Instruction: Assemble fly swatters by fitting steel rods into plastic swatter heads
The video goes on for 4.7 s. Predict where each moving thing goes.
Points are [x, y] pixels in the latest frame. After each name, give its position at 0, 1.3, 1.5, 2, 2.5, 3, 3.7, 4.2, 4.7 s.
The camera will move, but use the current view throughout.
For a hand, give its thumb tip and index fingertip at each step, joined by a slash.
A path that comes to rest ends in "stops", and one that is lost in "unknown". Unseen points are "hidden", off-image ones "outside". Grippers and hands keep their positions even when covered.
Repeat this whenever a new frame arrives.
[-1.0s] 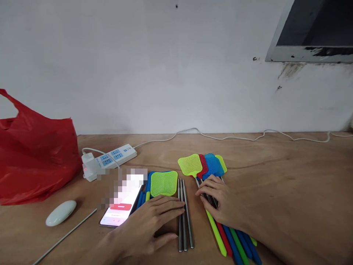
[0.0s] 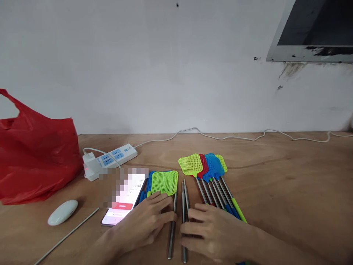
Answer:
steel rod: [173, 223] [166, 228] [173, 227] [172, 190] [174, 196] [185, 210] [187, 212] stops
steel rod: [184, 221] [204, 213] [214, 198] [204, 191] [200, 196] [192, 202] [194, 209] [192, 212] [192, 212]
steel rod: [188, 211] [188, 211] [188, 211] [188, 211] [188, 211] [188, 211] [202, 212] [197, 213] [196, 213]
left hand: [163, 218]/[174, 225] [173, 223]/[170, 228] [171, 216]/[178, 224] [175, 195]/[176, 195] [178, 203]/[179, 205] [178, 207]/[188, 208] [179, 216]/[191, 201] [180, 220]/[197, 204] [178, 223]/[198, 206]
right hand: [189, 244]/[188, 245] [211, 244]/[208, 247] [223, 203]/[216, 201] [203, 187]/[202, 186] [200, 193]/[196, 195] [202, 214]/[189, 214] [204, 226]/[192, 222] [206, 217]/[194, 209] [204, 227]/[191, 204]

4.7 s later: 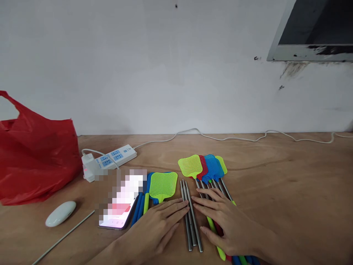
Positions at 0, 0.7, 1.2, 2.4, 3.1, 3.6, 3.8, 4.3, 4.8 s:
lime green swatter head: [190, 166] [190, 166] [190, 166] [245, 162] [245, 173] [255, 167] [261, 157] [246, 155] [231, 153]
steel rod: [200, 191] [200, 191] [200, 191] [222, 184] [207, 192] [208, 193] [218, 187] [214, 200] [235, 216]
lime green handle grip: [216, 236] [216, 236] [216, 236] [200, 209] [179, 205] [178, 210] [173, 205] [155, 199] [150, 195]
left hand: [176, 226]/[196, 209] [176, 223]/[194, 210] [173, 207]/[184, 205] [172, 213]/[181, 212] [173, 210]/[174, 214] [173, 211]/[171, 225] [172, 211]/[173, 214] [156, 199]/[152, 206] [153, 208]/[148, 224]
right hand: [202, 230]/[189, 207] [207, 202]/[204, 201] [207, 211]/[209, 212] [215, 186]/[211, 191] [218, 183]/[210, 188] [226, 178]/[221, 186] [236, 169]/[230, 177] [227, 174]/[221, 184] [228, 175]/[225, 190]

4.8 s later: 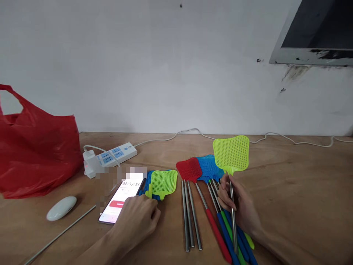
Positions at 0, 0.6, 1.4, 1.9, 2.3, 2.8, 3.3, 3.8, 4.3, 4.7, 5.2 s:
lime green swatter head: [231, 154] [228, 154] [186, 179] [172, 201] [174, 195] [170, 189] [180, 185] [176, 185] [167, 181] stops
steel rod: [233, 215] [233, 217] [242, 227] [245, 238] [222, 217] [255, 222] [231, 217] [224, 217] [230, 209] [200, 203] [193, 201]
left hand: [153, 206]/[147, 221] [163, 195]/[161, 187] [162, 188]/[164, 164] [163, 191]/[167, 170] [168, 185]/[163, 204] [168, 182]/[163, 197] [169, 196]/[174, 183] [162, 197]/[180, 187] [158, 194]/[168, 192] [164, 195]/[170, 192] [174, 208]/[172, 221]
right hand: [228, 175]/[224, 190] [226, 176]/[222, 191] [211, 194]/[217, 221] [209, 217]/[221, 243] [201, 215]/[215, 226] [214, 182]/[212, 194] [195, 186]/[200, 194] [191, 184]/[192, 193] [215, 167]/[212, 181] [215, 171]/[210, 180] [202, 187]/[198, 194]

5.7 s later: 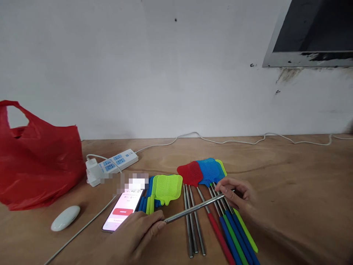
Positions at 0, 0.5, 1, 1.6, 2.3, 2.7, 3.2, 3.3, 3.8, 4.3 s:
steel rod: [193, 209] [194, 204] [194, 203] [190, 216] [176, 210] [179, 218] [184, 223] [184, 224] [187, 225] [187, 225]
red handle grip: [221, 239] [221, 239] [221, 239] [221, 239] [221, 239] [221, 239] [221, 239] [221, 239] [221, 239] [226, 246]
left hand: [163, 221]/[158, 239] [163, 220]/[159, 232] [162, 219]/[161, 229] [176, 229]/[172, 241] [173, 220]/[165, 237] [181, 225]/[173, 239] [186, 234]/[184, 235] [185, 233]/[184, 233] [180, 217]/[185, 203] [175, 211]/[178, 195]
right hand: [220, 186]/[216, 192] [224, 179]/[220, 182] [222, 180]/[219, 181] [207, 190]/[199, 186] [208, 181]/[203, 189] [208, 186]/[204, 193] [208, 197]/[204, 200] [207, 201]/[203, 202] [207, 211]/[203, 210] [211, 209]/[203, 207]

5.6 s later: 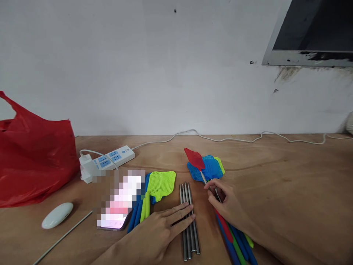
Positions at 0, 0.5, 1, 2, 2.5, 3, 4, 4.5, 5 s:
red swatter head: [195, 159] [194, 156] [225, 149] [239, 171] [240, 174] [240, 176] [239, 178] [235, 184] [252, 179]
steel rod: [206, 183] [207, 184] [215, 182] [213, 197] [210, 200] [208, 199] [203, 195] [198, 203] [203, 202]
red handle grip: [223, 223] [225, 221] [205, 216] [193, 219] [188, 221] [187, 217] [179, 209] [178, 219] [165, 225]
left hand: [163, 241]/[200, 217] [167, 233]/[198, 213] [174, 217]/[188, 213] [190, 227]/[187, 229] [187, 228]/[179, 242] [185, 223]/[181, 239] [187, 215]/[182, 217] [186, 214]/[179, 222] [176, 219]/[169, 230]
right hand: [210, 192]/[206, 192] [208, 189]/[207, 189] [211, 186]/[206, 175] [215, 174]/[203, 189] [214, 179]/[202, 187] [218, 174]/[205, 173] [221, 181]/[217, 187] [215, 187]/[214, 193] [232, 182]/[230, 188]

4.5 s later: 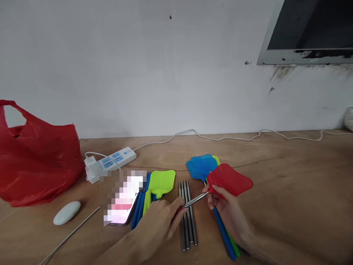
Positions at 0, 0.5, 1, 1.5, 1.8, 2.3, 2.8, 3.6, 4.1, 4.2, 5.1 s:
red swatter head: [229, 180] [245, 175] [252, 176] [237, 185] [235, 181] [230, 178] [245, 160] [231, 162] [210, 161] [205, 163] [179, 195]
steel rod: [196, 199] [200, 198] [205, 195] [202, 201] [201, 197] [200, 197] [209, 191] [202, 200] [223, 220] [228, 220] [224, 221]
red handle grip: [176, 213] [165, 218] [167, 212] [177, 216] [177, 211] [180, 211] [162, 198] [153, 208] stops
left hand: [184, 209]/[179, 216] [175, 213]/[169, 224] [168, 214]/[164, 224] [174, 219]/[172, 226] [177, 216]/[176, 222] [178, 215]/[178, 223] [165, 198]/[161, 209] [155, 200]/[145, 217] [156, 198]/[147, 215] [157, 197]/[150, 210] [162, 187]/[169, 187]
right hand: [211, 183]/[210, 189] [227, 179]/[225, 184] [233, 175]/[231, 178] [221, 185]/[216, 186] [218, 182]/[210, 177] [205, 187]/[201, 188] [222, 169]/[220, 171] [214, 172]/[209, 175] [211, 174]/[205, 185] [210, 175]/[205, 188] [198, 205]/[195, 208]

